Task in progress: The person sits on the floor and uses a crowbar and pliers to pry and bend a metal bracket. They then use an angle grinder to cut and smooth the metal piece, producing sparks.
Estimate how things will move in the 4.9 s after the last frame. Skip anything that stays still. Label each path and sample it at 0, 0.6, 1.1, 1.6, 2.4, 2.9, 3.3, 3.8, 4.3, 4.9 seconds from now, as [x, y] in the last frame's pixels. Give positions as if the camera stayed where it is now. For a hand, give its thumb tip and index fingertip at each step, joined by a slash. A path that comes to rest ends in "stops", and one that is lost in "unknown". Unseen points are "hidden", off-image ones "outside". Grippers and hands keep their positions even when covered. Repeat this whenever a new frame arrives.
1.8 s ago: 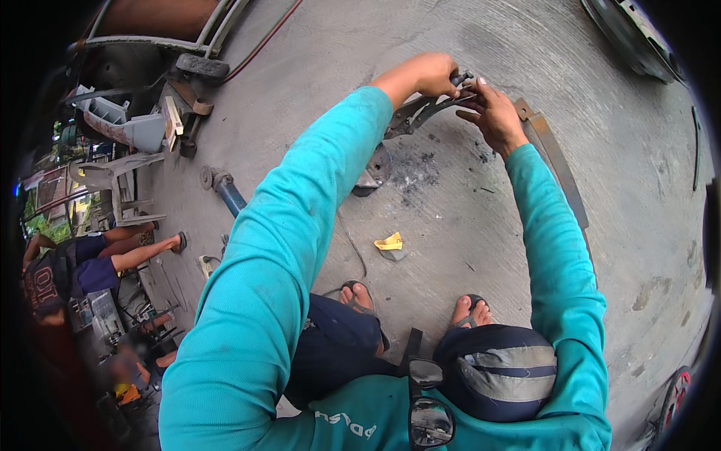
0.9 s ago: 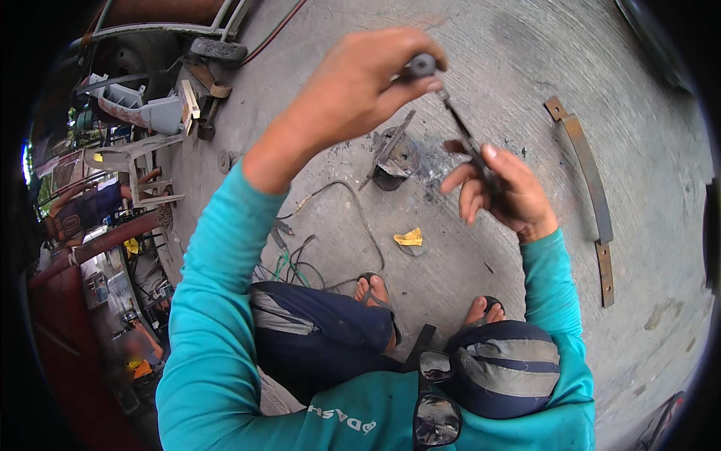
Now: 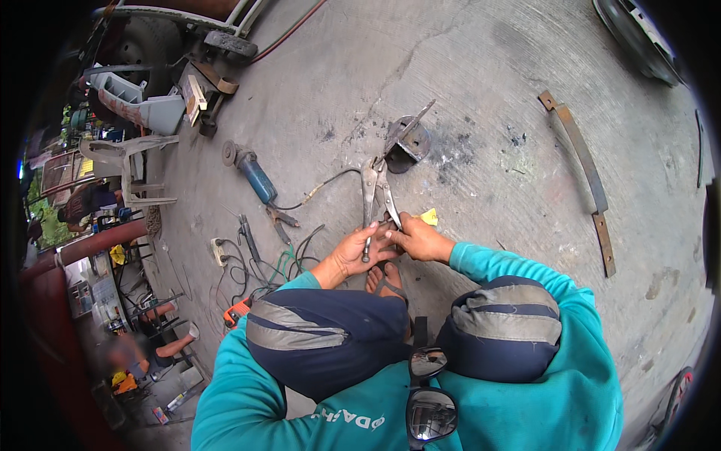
metal locking pliers: [375, 194] [404, 195] [439, 180] [389, 187] [357, 201] [357, 201] [357, 201] [383, 178] [348, 144] [348, 144]
welded metal bracket: [407, 139] [411, 130] [424, 121] [411, 121] [391, 138] [391, 138] [391, 138] [404, 130] [420, 145] [420, 145]
blue corded angle grinder: [252, 173] [252, 173] [252, 173] [252, 162] [247, 256] [260, 265] [288, 238] [586, 164] [556, 221] [503, 208]
left hand: [374, 222]/[393, 219] [433, 215]/[440, 213] [463, 200]/[465, 213] [284, 172]/[262, 175] [243, 305]/[245, 280] [234, 288]/[254, 267] [335, 298]/[348, 298] [389, 213]/[369, 172] [457, 215]/[456, 176] [485, 263]/[491, 239]
right hand: [389, 233]/[396, 225] [453, 277]/[474, 250] [447, 245]/[471, 215] [381, 240]/[397, 231] [317, 253]/[330, 240] [256, 243]/[252, 248] [274, 208]/[273, 212] [591, 141]/[597, 123] [585, 187]/[571, 184] [557, 184]/[525, 169]

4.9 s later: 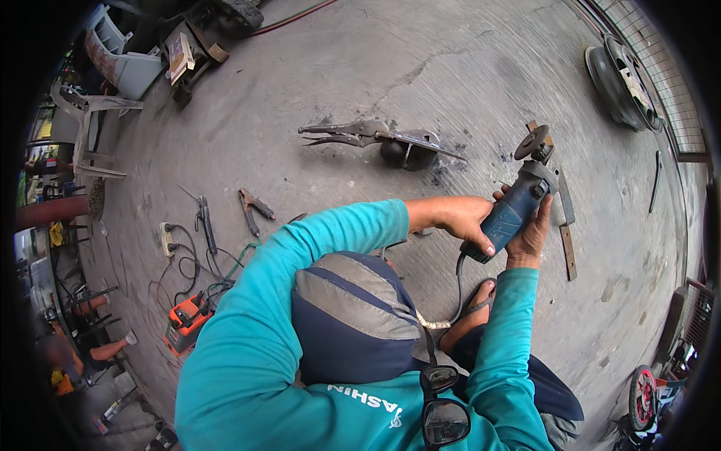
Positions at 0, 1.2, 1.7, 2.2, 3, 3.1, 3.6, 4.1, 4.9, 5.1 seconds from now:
metal locking pliers: [345, 134] [363, 159] [352, 162] stops
blue corded angle grinder: [513, 206] [459, 177] stops
left hand: [488, 257]/[489, 237] [351, 180]/[341, 161] [332, 193]/[317, 177] [329, 191]/[318, 175] stops
right hand: [550, 194]/[520, 180] [446, 198]/[459, 187] [448, 196]/[458, 184] stops

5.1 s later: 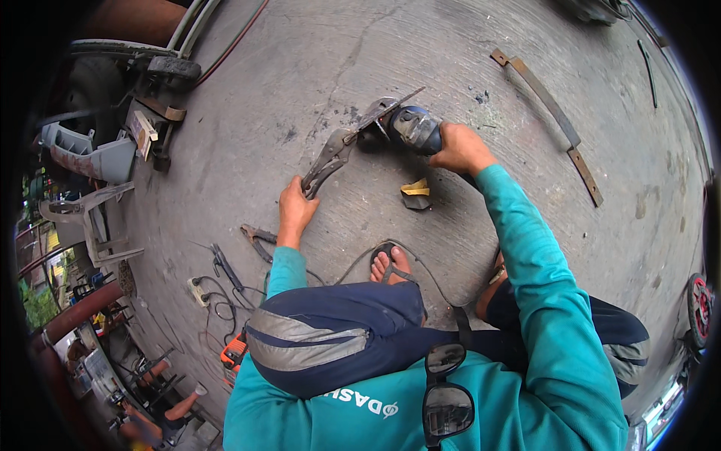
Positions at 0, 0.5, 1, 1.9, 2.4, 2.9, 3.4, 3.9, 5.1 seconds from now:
blue corded angle grinder: [434, 139] [428, 139] [426, 140] [424, 140] [434, 143] [433, 146] [433, 142] [428, 139] [449, 144]
right hand: [437, 158]/[444, 142] [436, 158]/[439, 142] [436, 159]/[438, 142] [438, 161]/[440, 145] [442, 162]/[444, 145] [435, 164]/[442, 147] [433, 162]/[441, 148] [432, 160]/[440, 141] [452, 164]/[462, 149]

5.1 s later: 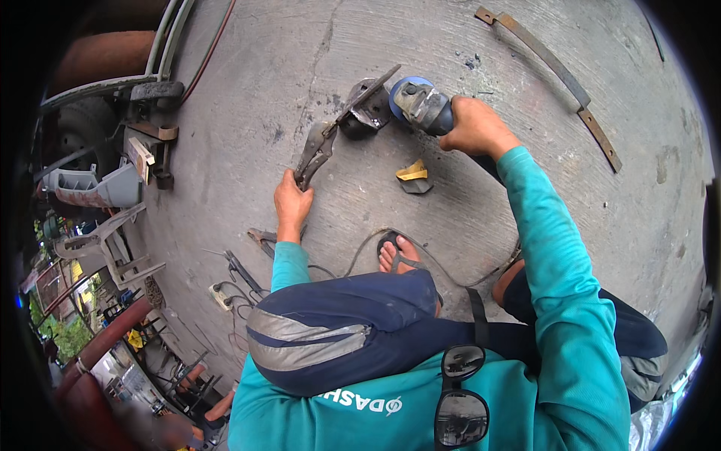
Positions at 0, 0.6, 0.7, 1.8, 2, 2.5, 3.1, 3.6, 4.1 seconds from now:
blue corded angle grinder: [443, 120] [430, 122] [429, 122] [415, 113] [418, 113] [416, 115] [420, 118] [421, 114] [428, 113]
right hand: [448, 142]/[459, 123] [439, 147]/[450, 123] [437, 146]/[447, 123] [428, 137]/[431, 116] [428, 135]/[431, 116] [428, 137]/[433, 117] [430, 140]/[437, 121] [429, 134]/[435, 115] [435, 136]/[442, 114]

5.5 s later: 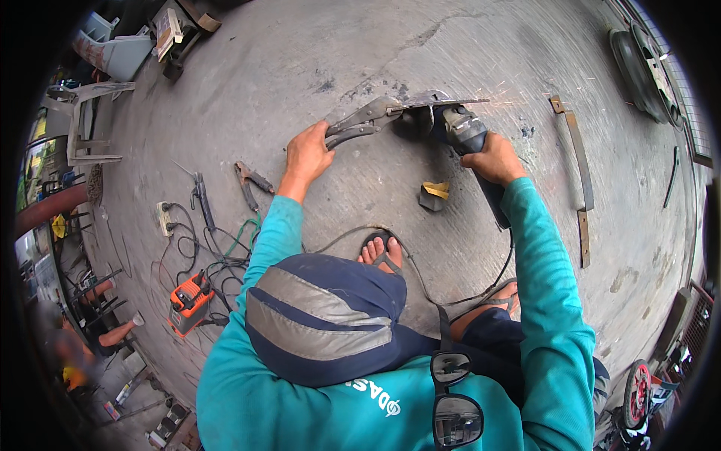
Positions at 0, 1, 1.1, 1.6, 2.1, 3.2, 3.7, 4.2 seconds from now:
metal locking pliers: [360, 122] [362, 124] [363, 124] [365, 120] [364, 121] [353, 109] [354, 112] [343, 108]
welded metal bracket: [427, 112] [426, 111] [427, 112] [429, 110] [427, 111] [427, 92] [425, 90] [413, 89]
blue corded angle grinder: [477, 152] [482, 158] [479, 157] [484, 152] [471, 151] [503, 156] [503, 157] [486, 160]
left hand: [331, 149]/[327, 129] [333, 150]/[330, 128] [334, 150]/[331, 128] [334, 148]/[332, 125] [334, 151]/[333, 127] [327, 140]/[324, 116] [330, 147]/[325, 126] [317, 144]/[316, 127]
right hand: [465, 160]/[482, 149] [468, 165]/[486, 160] [465, 165]/[482, 158] [467, 155]/[482, 154] [457, 157]/[473, 150] [489, 158]/[498, 150] [491, 161]/[501, 155] [478, 177]/[490, 164]

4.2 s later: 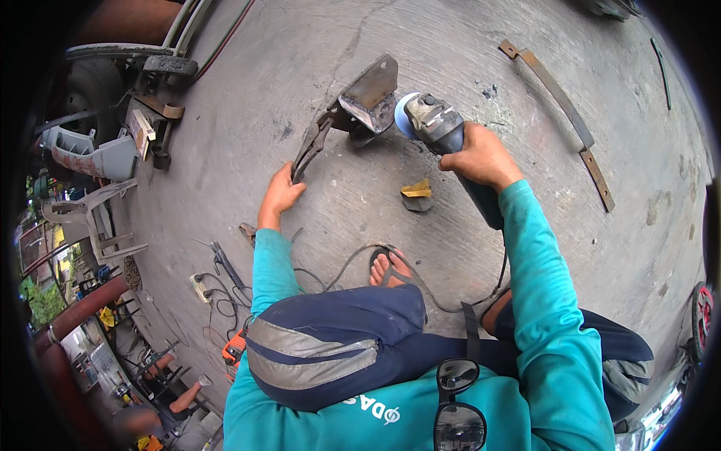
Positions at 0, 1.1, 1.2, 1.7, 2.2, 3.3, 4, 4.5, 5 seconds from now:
welded metal bracket: [368, 99] [377, 116] stops
blue corded angle grinder: [451, 142] [427, 142] [425, 143] [428, 139] [427, 141] [427, 142] [419, 140] [426, 138] [426, 139]
right hand: [447, 163]/[459, 144] [432, 163]/[441, 146] [429, 162]/[438, 144] [429, 160]/[438, 142] [429, 164]/[439, 146] [432, 162]/[441, 146] [427, 161]/[434, 143] stops

